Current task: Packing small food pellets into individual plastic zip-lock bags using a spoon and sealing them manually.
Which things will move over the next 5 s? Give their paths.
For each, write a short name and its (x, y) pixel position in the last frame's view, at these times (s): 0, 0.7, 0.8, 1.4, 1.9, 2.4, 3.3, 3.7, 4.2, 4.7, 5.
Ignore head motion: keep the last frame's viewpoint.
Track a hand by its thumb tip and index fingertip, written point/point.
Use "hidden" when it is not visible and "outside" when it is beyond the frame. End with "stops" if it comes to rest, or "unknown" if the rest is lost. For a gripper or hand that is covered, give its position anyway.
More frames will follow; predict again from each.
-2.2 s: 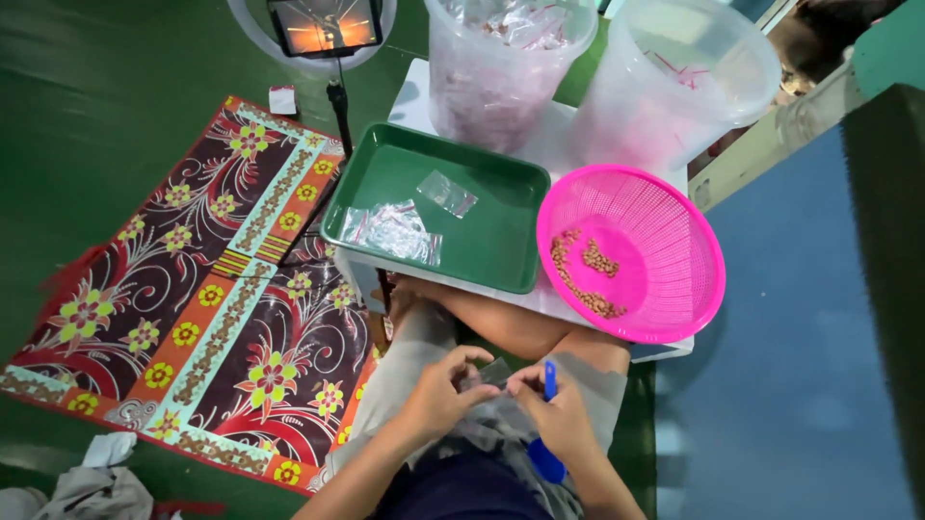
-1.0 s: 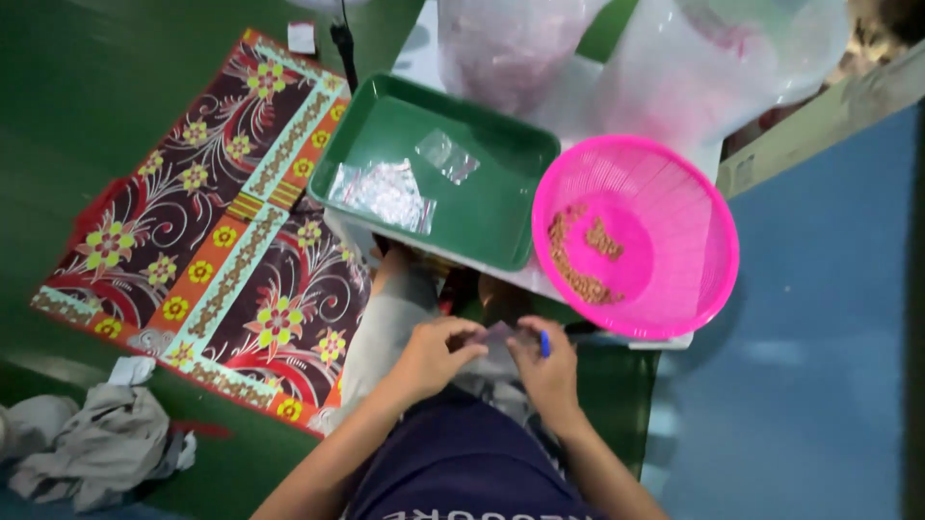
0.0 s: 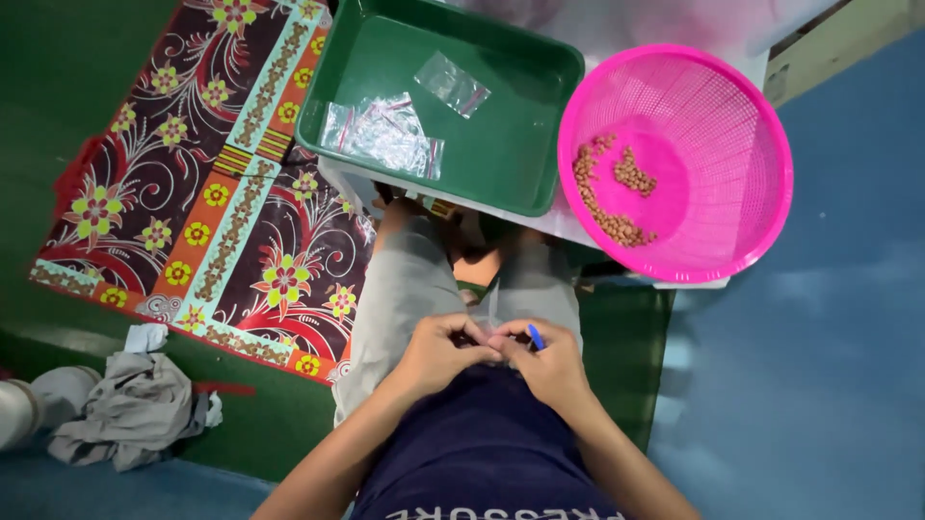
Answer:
blue plastic spoon: (536, 338) (612, 303) (697, 281) (657, 214) (691, 203) (693, 203) (673, 212) (651, 188) (587, 209) (540, 347) (546, 387)
small clear zip-lock bag: (491, 335) (495, 278) (489, 247) (494, 213) (499, 162) (503, 149) (506, 150) (514, 153) (498, 153) (509, 340) (479, 370)
left hand: (494, 354)/(484, 346) (473, 294)/(486, 278) (470, 271)/(478, 252) (476, 235)/(483, 220) (493, 180)/(491, 167) (515, 156)/(504, 154) (516, 162)/(508, 161) (518, 163)/(512, 159) (507, 166)/(496, 161) (482, 353)/(491, 340) (485, 386)/(490, 363)
right hand: (490, 343)/(497, 340) (619, 298)/(606, 286) (782, 285)/(735, 261) (677, 235)/(678, 221) (712, 224)/(714, 214) (722, 222)/(711, 211) (701, 225)/(687, 214) (684, 228)/(673, 209) (602, 264)/(602, 240) (501, 358)/(507, 314) (498, 381)/(500, 368)

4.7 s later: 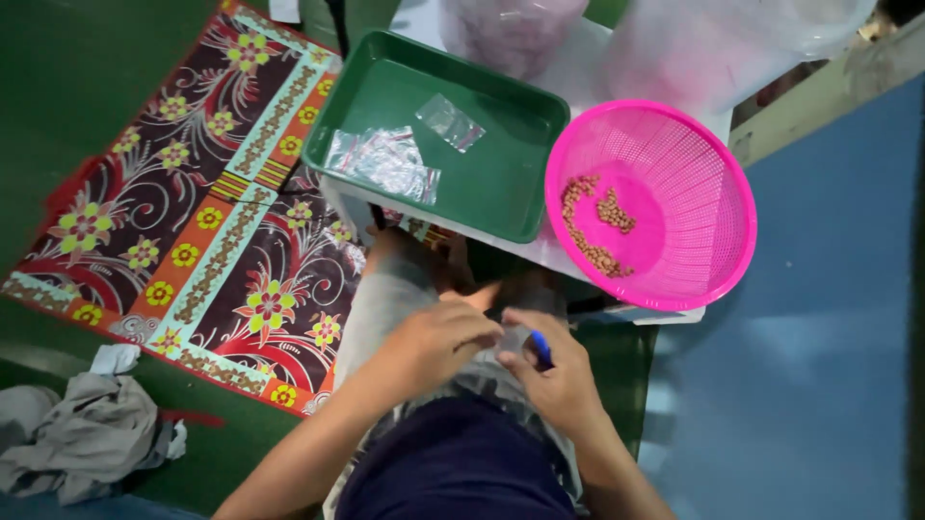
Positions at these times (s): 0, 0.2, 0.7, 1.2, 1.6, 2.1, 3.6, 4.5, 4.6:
blue plastic spoon: (539, 350) (544, 383) (609, 378) (550, 324) (505, 282) (523, 331) (495, 284) (512, 287) (510, 291)
small clear zip-lock bag: (510, 339) (483, 364) (569, 333) hidden hidden hidden hidden hidden hidden
small clear zip-lock bag: (449, 123) (449, 123) (449, 123) (449, 123) (449, 123) (449, 123) (457, 139) (479, 270) (474, 268)
left hand: (486, 347)/(495, 334) (488, 377)/(493, 354) (502, 350)/(502, 322) (431, 354)/(443, 334) (349, 230)/(341, 216) outside (454, 146)/(453, 146) (452, 244)/(457, 241) (452, 239)/(452, 238)
right hand: (503, 359)/(509, 319) (500, 378)/(502, 364) (593, 342)/(597, 352) unknown

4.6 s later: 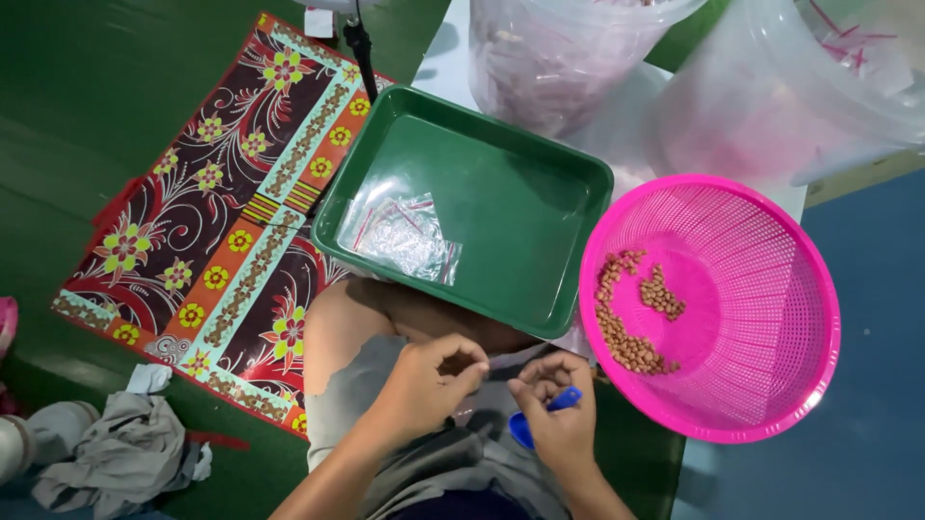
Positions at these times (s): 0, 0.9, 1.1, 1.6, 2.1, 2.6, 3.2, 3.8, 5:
blue plastic spoon: (543, 413) (574, 415) (563, 403) (586, 446) (798, 381) (702, 373) (709, 310) (700, 312) hidden
small clear zip-lock bag: (503, 370) (508, 371) (511, 390) (502, 386) (488, 380) (486, 378) (470, 266) (511, 274) (481, 326)
left hand: (481, 375)/(481, 372) (497, 403)/(504, 396) (488, 412)/(499, 394) (482, 403)/(493, 390) (482, 393)/(491, 377) (479, 392)/(483, 378) (469, 291)/(470, 276) (508, 275)/(513, 259) (473, 337)/(460, 332)
right hand: (515, 391)/(542, 363) (524, 400)/(526, 401) (529, 408)/(532, 407) (575, 423)/(550, 411) (839, 443)/(830, 407) (736, 380)/(721, 373) (741, 334)/(733, 320) (729, 340)/(722, 321) unknown

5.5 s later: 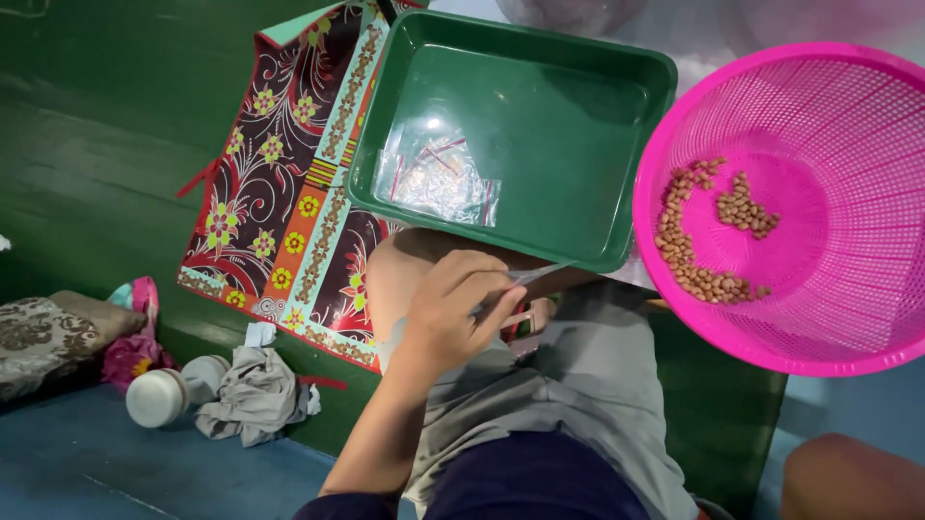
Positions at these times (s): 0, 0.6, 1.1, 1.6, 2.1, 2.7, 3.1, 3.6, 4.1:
blue plastic spoon: hidden (660, 418) (607, 355) (613, 353) (600, 359) (590, 355) (588, 351) stops
small clear zip-lock bag: (529, 277) (533, 308) (537, 339) (540, 327) (533, 340) (528, 343) (531, 338) stops
left hand: (522, 288)/(510, 285) (525, 329)/(512, 319) (523, 358)/(527, 347) (527, 338)/(530, 324) (514, 346)/(528, 333) (522, 348)/(528, 337) stops

